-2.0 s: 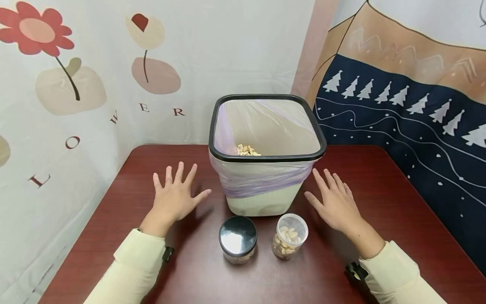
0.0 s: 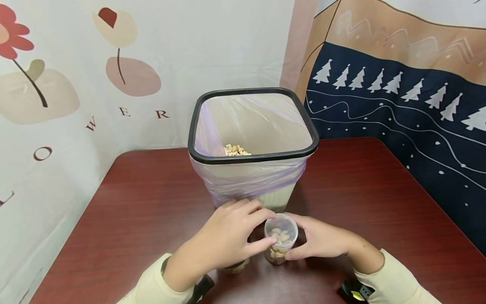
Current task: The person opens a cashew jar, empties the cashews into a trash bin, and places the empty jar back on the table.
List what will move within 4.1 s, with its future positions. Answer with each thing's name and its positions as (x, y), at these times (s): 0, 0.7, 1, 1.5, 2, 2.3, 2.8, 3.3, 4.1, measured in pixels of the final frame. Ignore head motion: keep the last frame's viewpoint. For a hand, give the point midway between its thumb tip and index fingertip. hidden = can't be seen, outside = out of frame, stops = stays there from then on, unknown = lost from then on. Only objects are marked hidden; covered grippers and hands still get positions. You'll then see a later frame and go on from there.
clear round plastic lid: (281, 231) (276, 230) (275, 232) (273, 235) (273, 237) (273, 235) (272, 230) (270, 231) (268, 233)
left hand: (270, 231) (273, 241) (272, 241) (274, 239) (272, 241) (273, 239) (278, 235) stops
right hand: (271, 239) (266, 238) (264, 242) stops

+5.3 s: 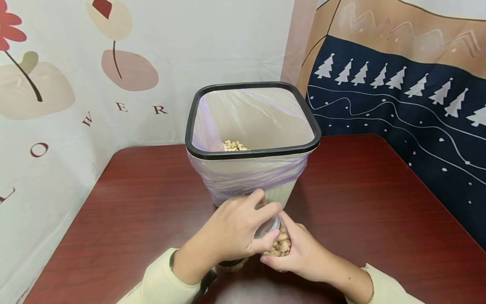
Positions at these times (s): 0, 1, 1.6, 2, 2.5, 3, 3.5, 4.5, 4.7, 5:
clear plastic cashew jar: (277, 238) (278, 230) stops
clear round plastic lid: (266, 225) (267, 219) (266, 215) (267, 218) (266, 220) stops
right hand: (254, 238) (258, 232) (262, 228) stops

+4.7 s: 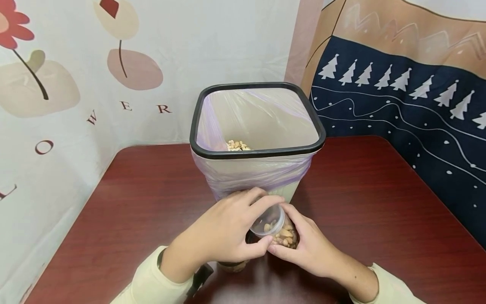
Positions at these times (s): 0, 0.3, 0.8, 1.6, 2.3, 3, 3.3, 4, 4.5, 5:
clear plastic cashew jar: (280, 230) (279, 230) (279, 229) (279, 229) (279, 229) (278, 226) (278, 224) (276, 219) stops
clear round plastic lid: (267, 219) (266, 219) (264, 218) (265, 219) (264, 219) (260, 215) (258, 215) (234, 212) (208, 210) (198, 205)
left hand: (270, 221) (270, 220) (267, 218) (271, 224) (269, 222) (266, 217) (265, 217) (237, 213) (207, 211) (191, 208)

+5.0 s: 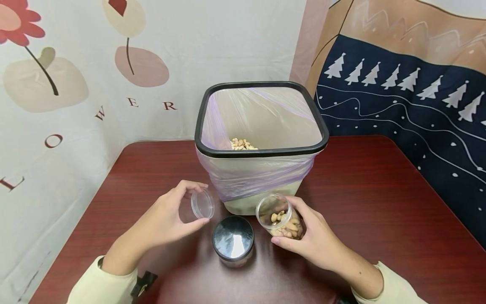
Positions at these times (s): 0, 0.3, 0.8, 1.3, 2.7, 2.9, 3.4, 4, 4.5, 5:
clear plastic cashew jar: (280, 218) (280, 218) (281, 217) (282, 217) (281, 218) (281, 218) (281, 218) (280, 218) (280, 217) (291, 209)
clear round plastic lid: (203, 203) (199, 204) (199, 209) (201, 212) (201, 217) stops
left hand: (196, 206) (194, 205) (197, 209) (198, 212) (201, 206) (200, 198) (195, 168) (185, 134) (190, 123) (194, 124)
right hand: (268, 219) (267, 220) (268, 219) (269, 219) (268, 219) (269, 219) (268, 219) (267, 220) (269, 218) (280, 211)

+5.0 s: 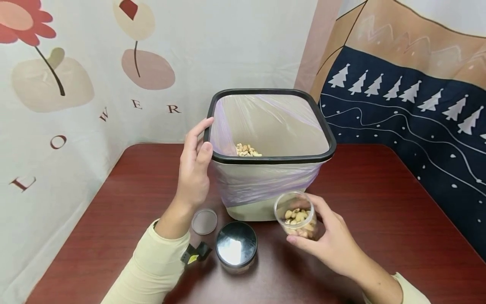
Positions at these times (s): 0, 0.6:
clear plastic cashew jar: (296, 216) (347, 182)
right hand: (285, 217) (334, 182)

